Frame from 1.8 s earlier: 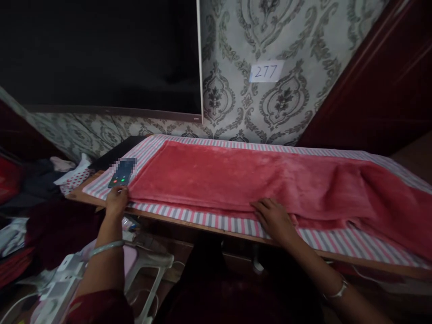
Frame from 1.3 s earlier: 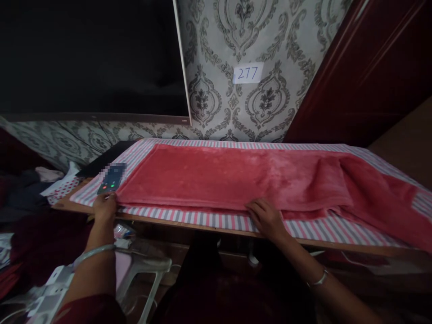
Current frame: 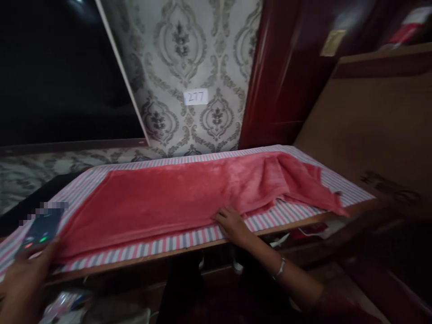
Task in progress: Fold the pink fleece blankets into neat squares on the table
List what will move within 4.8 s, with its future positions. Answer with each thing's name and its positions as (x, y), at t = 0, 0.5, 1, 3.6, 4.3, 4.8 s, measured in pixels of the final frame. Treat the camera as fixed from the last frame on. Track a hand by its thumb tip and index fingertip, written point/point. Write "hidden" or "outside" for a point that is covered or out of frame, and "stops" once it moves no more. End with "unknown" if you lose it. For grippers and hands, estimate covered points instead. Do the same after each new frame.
pink fleece blanket: (213, 191) (229, 189) (225, 192) (178, 193) (175, 197) (177, 199)
right hand: (220, 222)/(211, 219) (222, 224)/(213, 223) (218, 226)/(211, 224) (182, 167)/(184, 165) (165, 169)/(173, 159) (167, 173)/(168, 161)

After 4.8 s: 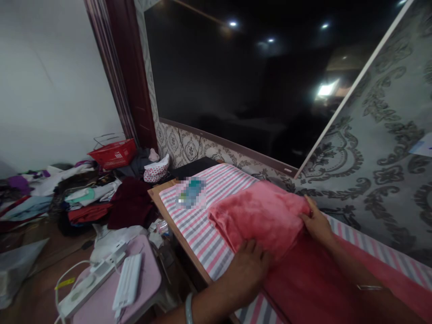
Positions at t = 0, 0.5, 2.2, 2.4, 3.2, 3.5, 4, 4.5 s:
pink fleece blanket: (307, 265) (290, 255) (375, 310) outside (349, 277) (380, 301) (425, 320) (395, 301)
left hand: (259, 266)/(273, 257) (228, 193)/(236, 179) (258, 236)/(275, 238) (259, 245)/(272, 242) (375, 302)/(373, 283) (391, 311)/(375, 276) (386, 306)/(377, 276) (385, 306)/(374, 272)
right hand: (299, 211)/(304, 196) (276, 169)/(274, 164) (296, 201)/(294, 190) unknown

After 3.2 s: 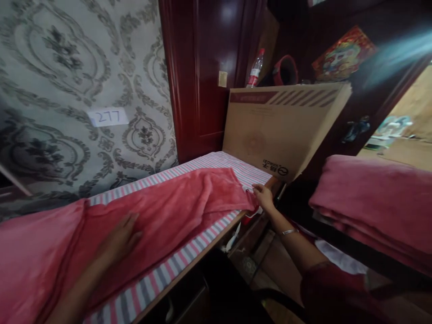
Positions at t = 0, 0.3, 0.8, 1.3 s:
pink fleece blanket: (135, 229) (145, 225) (155, 213) (150, 216)
left hand: (138, 231)/(140, 221) (149, 224)/(144, 213) stops
right hand: (252, 188)/(250, 188) (245, 191)/(247, 196) (250, 180)/(248, 180) (245, 190)/(246, 189)

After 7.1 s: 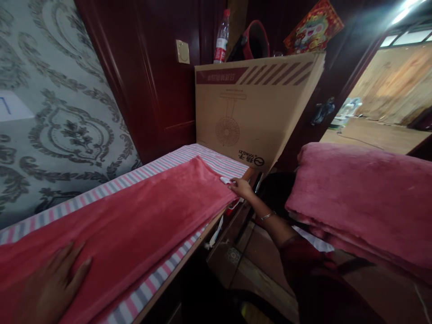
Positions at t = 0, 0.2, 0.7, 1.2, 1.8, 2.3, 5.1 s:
pink fleece blanket: (108, 238) (106, 244) (88, 262) (77, 273) (113, 238) hidden (112, 230)
left hand: (82, 263)/(88, 241) (87, 259)/(84, 244) (118, 305)/(120, 277) outside/(104, 301) (134, 239)/(136, 224) (146, 222)/(144, 208) (163, 204)/(164, 204)
right hand: (230, 187)/(229, 181) (229, 188)/(231, 185) (233, 182)/(236, 182) (231, 178)/(234, 181) (229, 183)/(227, 180) unknown

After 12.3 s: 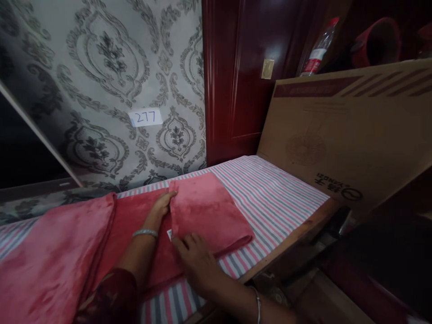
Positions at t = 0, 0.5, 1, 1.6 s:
pink fleece blanket: (132, 234) (130, 238) (126, 244) (128, 250)
left hand: (181, 191)/(180, 190) (181, 191)/(179, 187) (184, 208)/(176, 192) (192, 245)/(167, 223)
right hand: (182, 258)/(172, 241) (185, 263)/(181, 246) (232, 243)/(227, 225) (227, 239)/(222, 223)

